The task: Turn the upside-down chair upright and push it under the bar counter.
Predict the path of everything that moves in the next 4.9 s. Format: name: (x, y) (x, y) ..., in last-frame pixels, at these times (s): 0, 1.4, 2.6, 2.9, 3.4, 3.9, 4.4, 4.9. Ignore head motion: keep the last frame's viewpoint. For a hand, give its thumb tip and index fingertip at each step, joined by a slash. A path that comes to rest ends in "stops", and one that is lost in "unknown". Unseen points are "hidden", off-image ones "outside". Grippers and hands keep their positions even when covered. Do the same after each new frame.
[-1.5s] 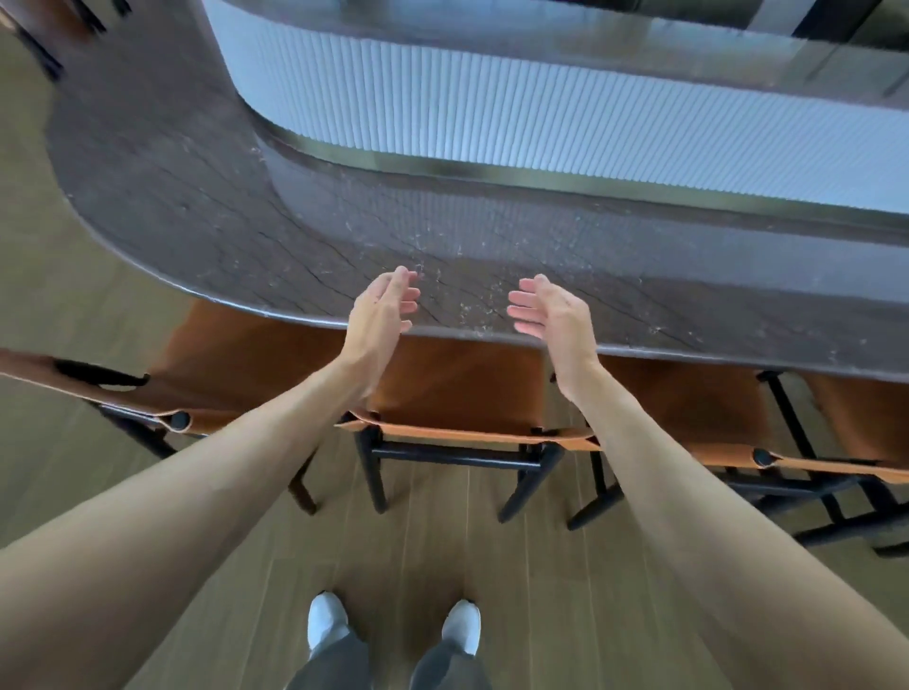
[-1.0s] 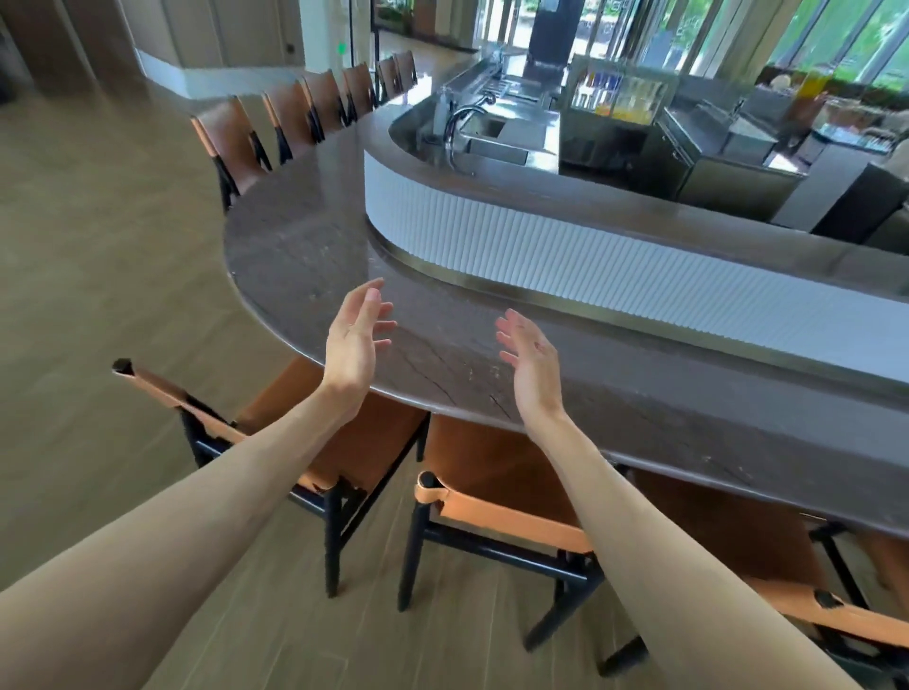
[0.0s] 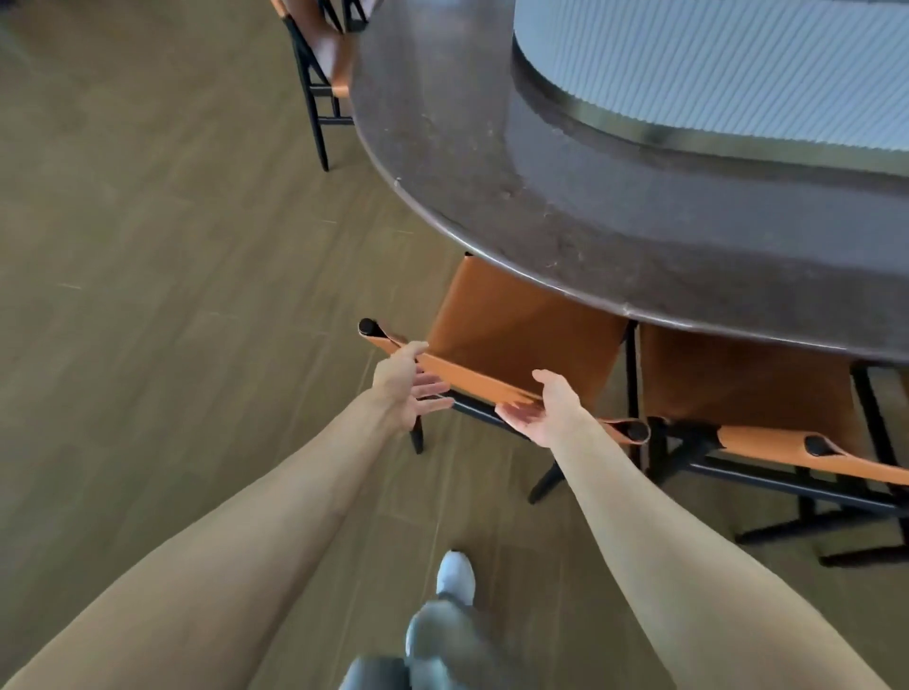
tan leather chair with black frame: (518, 341) (492, 341) (495, 333) (498, 332) (500, 326) (501, 325) (487, 333) (487, 333)
left hand: (432, 351)/(427, 369) (393, 367)/(398, 358) (403, 353)/(406, 349) (404, 353)/(405, 348) (403, 344)/(402, 343) (404, 344)/(404, 344) (403, 326)/(411, 343) (249, 111)/(290, 109)
right hand: (523, 377)/(525, 389) (498, 398)/(514, 386) (515, 372)/(517, 373) (531, 384)/(531, 376) (528, 376)/(527, 369) (533, 377)/(536, 370) (496, 331)/(478, 361) (464, 140)/(456, 134)

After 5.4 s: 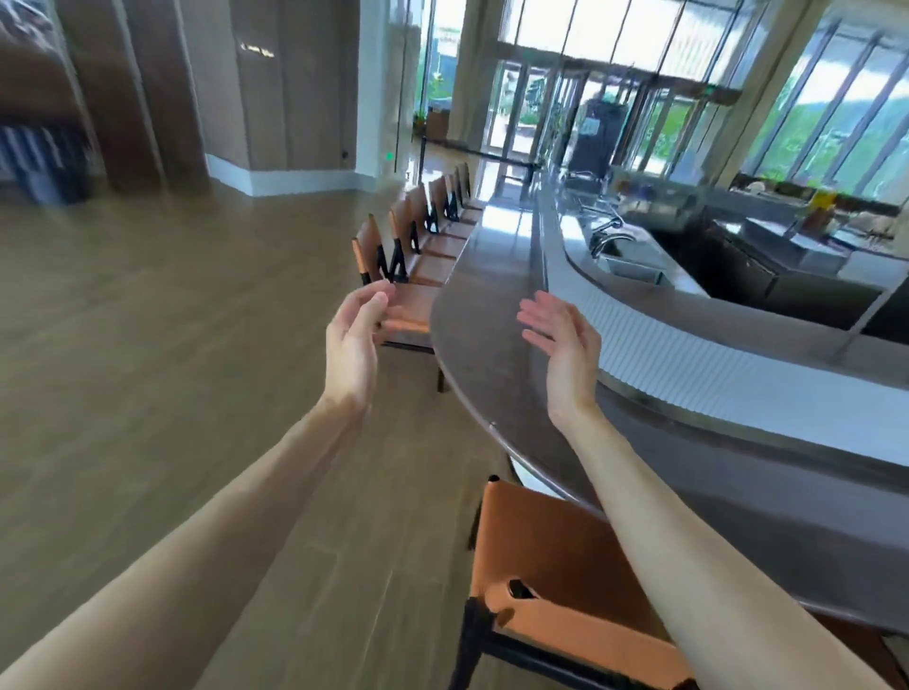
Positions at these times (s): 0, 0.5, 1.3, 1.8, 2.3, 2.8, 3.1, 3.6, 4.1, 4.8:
left hand: (378, 301)/(393, 290) (104, 166)/(132, 163) (179, 139)/(191, 143) (258, 131)/(267, 135) (329, 148)/(335, 153) (384, 202)/(385, 209) (375, 220)/(372, 223) (367, 226)/(362, 231) (368, 229)/(372, 233) (383, 236)/(387, 242)
right hand: (549, 306)/(529, 301) (281, 194)/(272, 190) (260, 151)/(254, 147) (307, 140)/(307, 139) (367, 166)/(366, 165) (386, 213)/(388, 214) (367, 229)/(366, 225) (364, 234)/(360, 239) (359, 240)/(362, 246) (372, 245)/(373, 248)

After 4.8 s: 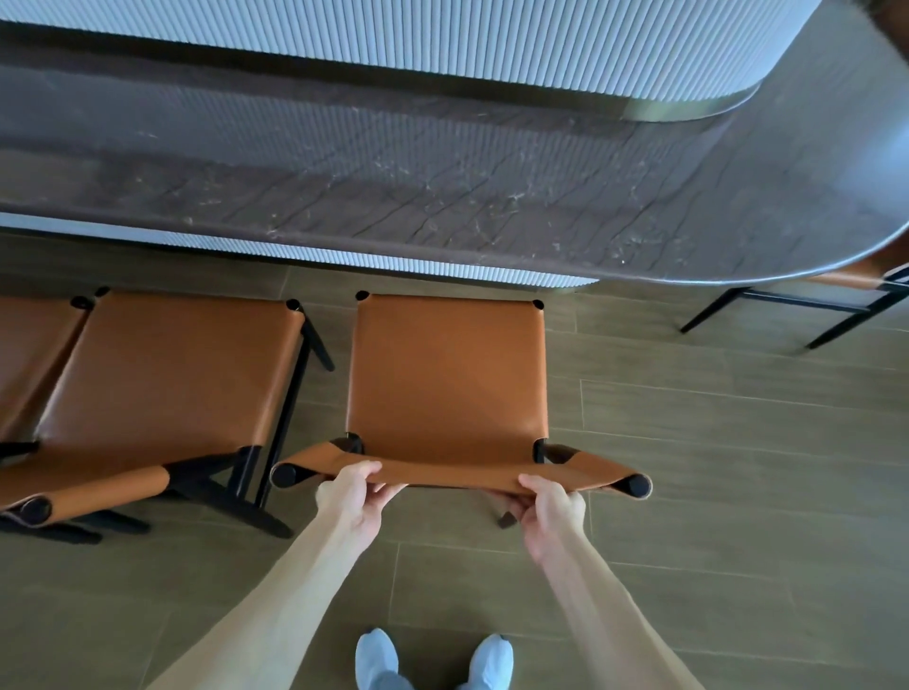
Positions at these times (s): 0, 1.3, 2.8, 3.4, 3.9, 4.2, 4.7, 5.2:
tan leather chair with black frame: (447, 381) (460, 347) (458, 331) stops
tan leather chair with black frame: (170, 387) (170, 387) (170, 387) (170, 387) (170, 387) (170, 387) (163, 385) (185, 347)
left hand: (386, 471)/(376, 461) (399, 395)/(391, 386) outside unknown
right hand: (515, 484)/(530, 472) (515, 410)/(525, 399) (406, 353)/(357, 328) unknown

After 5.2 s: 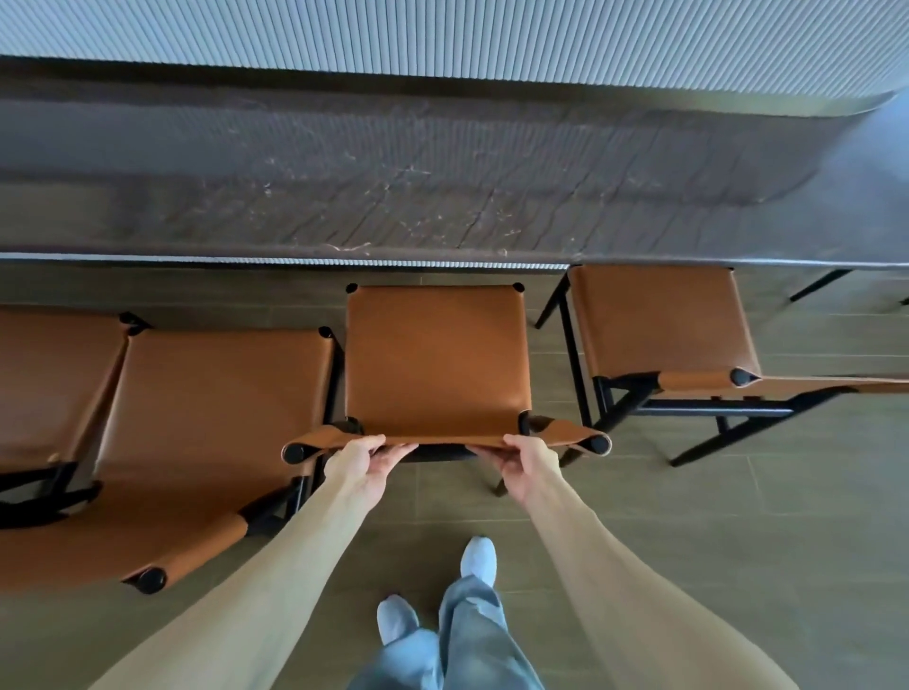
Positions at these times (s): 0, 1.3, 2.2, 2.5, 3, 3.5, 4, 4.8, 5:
tan leather chair with black frame: (438, 364) (464, 345) (456, 336) (455, 330) (453, 323) (452, 324) (462, 314) stops
left hand: (384, 449)/(375, 438) (441, 409)/(425, 397) (408, 404)/(396, 392) (406, 391)/(397, 380) (414, 370)/(401, 365) (416, 368)/(413, 371) (357, 251)/(379, 257) outside outside
right hand: (502, 447)/(503, 434) (546, 407)/(545, 389) (545, 400)/(536, 394) (540, 393)/(532, 386) (510, 371)/(509, 370) (510, 370)/(508, 373) (501, 257)/(472, 268) outside outside

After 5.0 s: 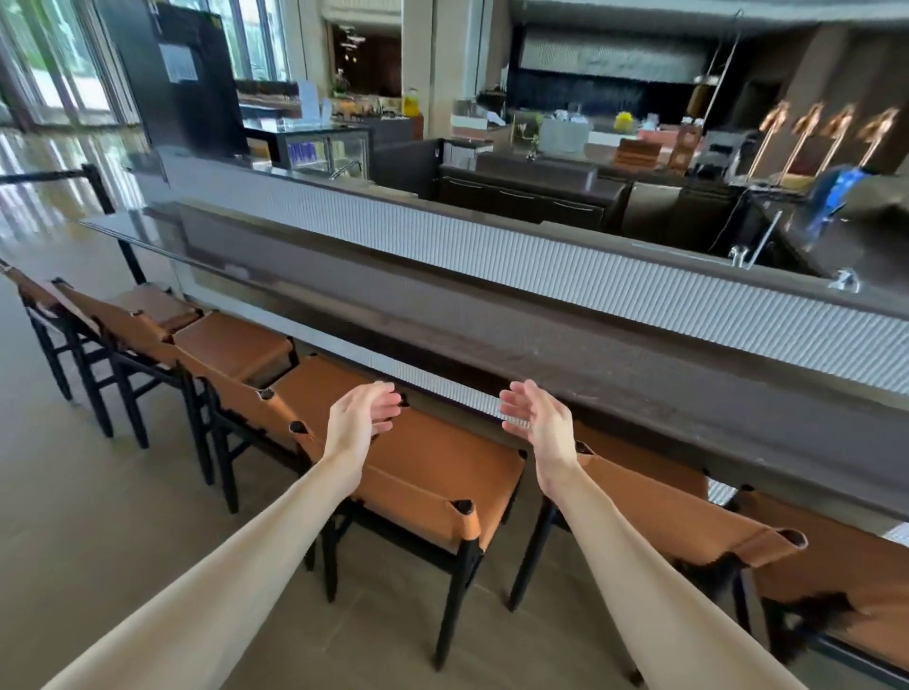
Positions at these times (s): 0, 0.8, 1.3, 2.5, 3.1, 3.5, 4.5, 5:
tan leather chair with black frame: (433, 477) (433, 477) (433, 477) (455, 421) (458, 416) stops
left hand: (378, 384)/(395, 388) (329, 407)/(335, 414) (352, 450)/(346, 465) (390, 395)/(392, 395) (397, 391)/(401, 386) stops
right hand: (529, 385)/(508, 388) (413, 447)/(413, 458) (415, 482)/(417, 494) (456, 424)/(467, 426) (462, 421)/(473, 422) (463, 416)/(476, 418) (461, 407)/(475, 409) (456, 409)/(464, 407)

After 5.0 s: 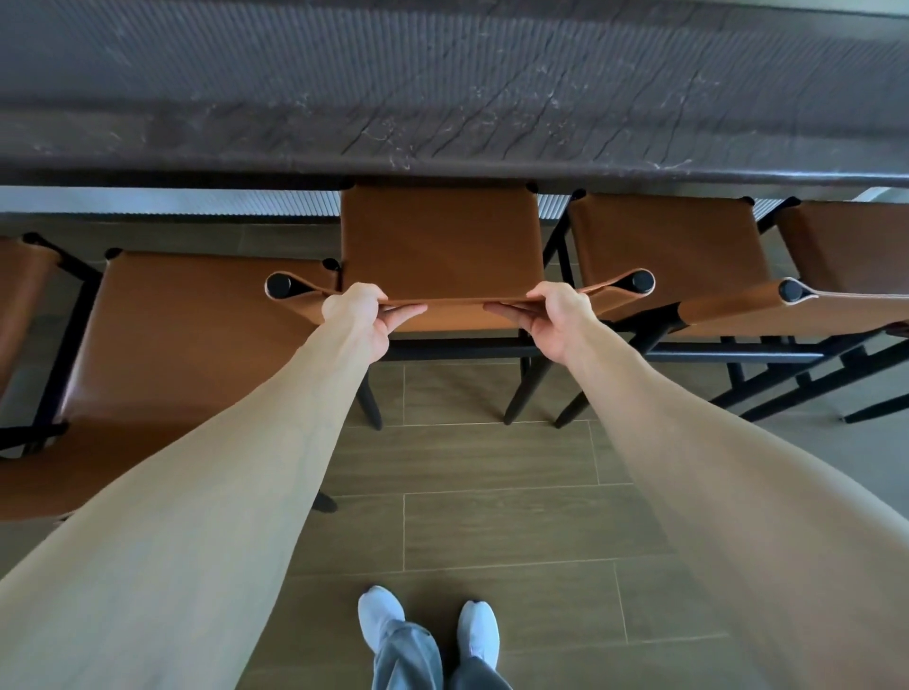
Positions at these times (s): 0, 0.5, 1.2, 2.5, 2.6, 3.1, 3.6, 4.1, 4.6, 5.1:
tan leather chair with black frame: (182, 344) (182, 344) (182, 344) (182, 344) (182, 344) (182, 344) (186, 350) (188, 278) (169, 256) (166, 261)
left hand: (389, 308)/(375, 285) (393, 307)/(388, 293) (375, 109)/(404, 130) unknown
right hand: (522, 302)/(522, 286) (525, 310)/(525, 294) (562, 110)/(521, 138) unknown

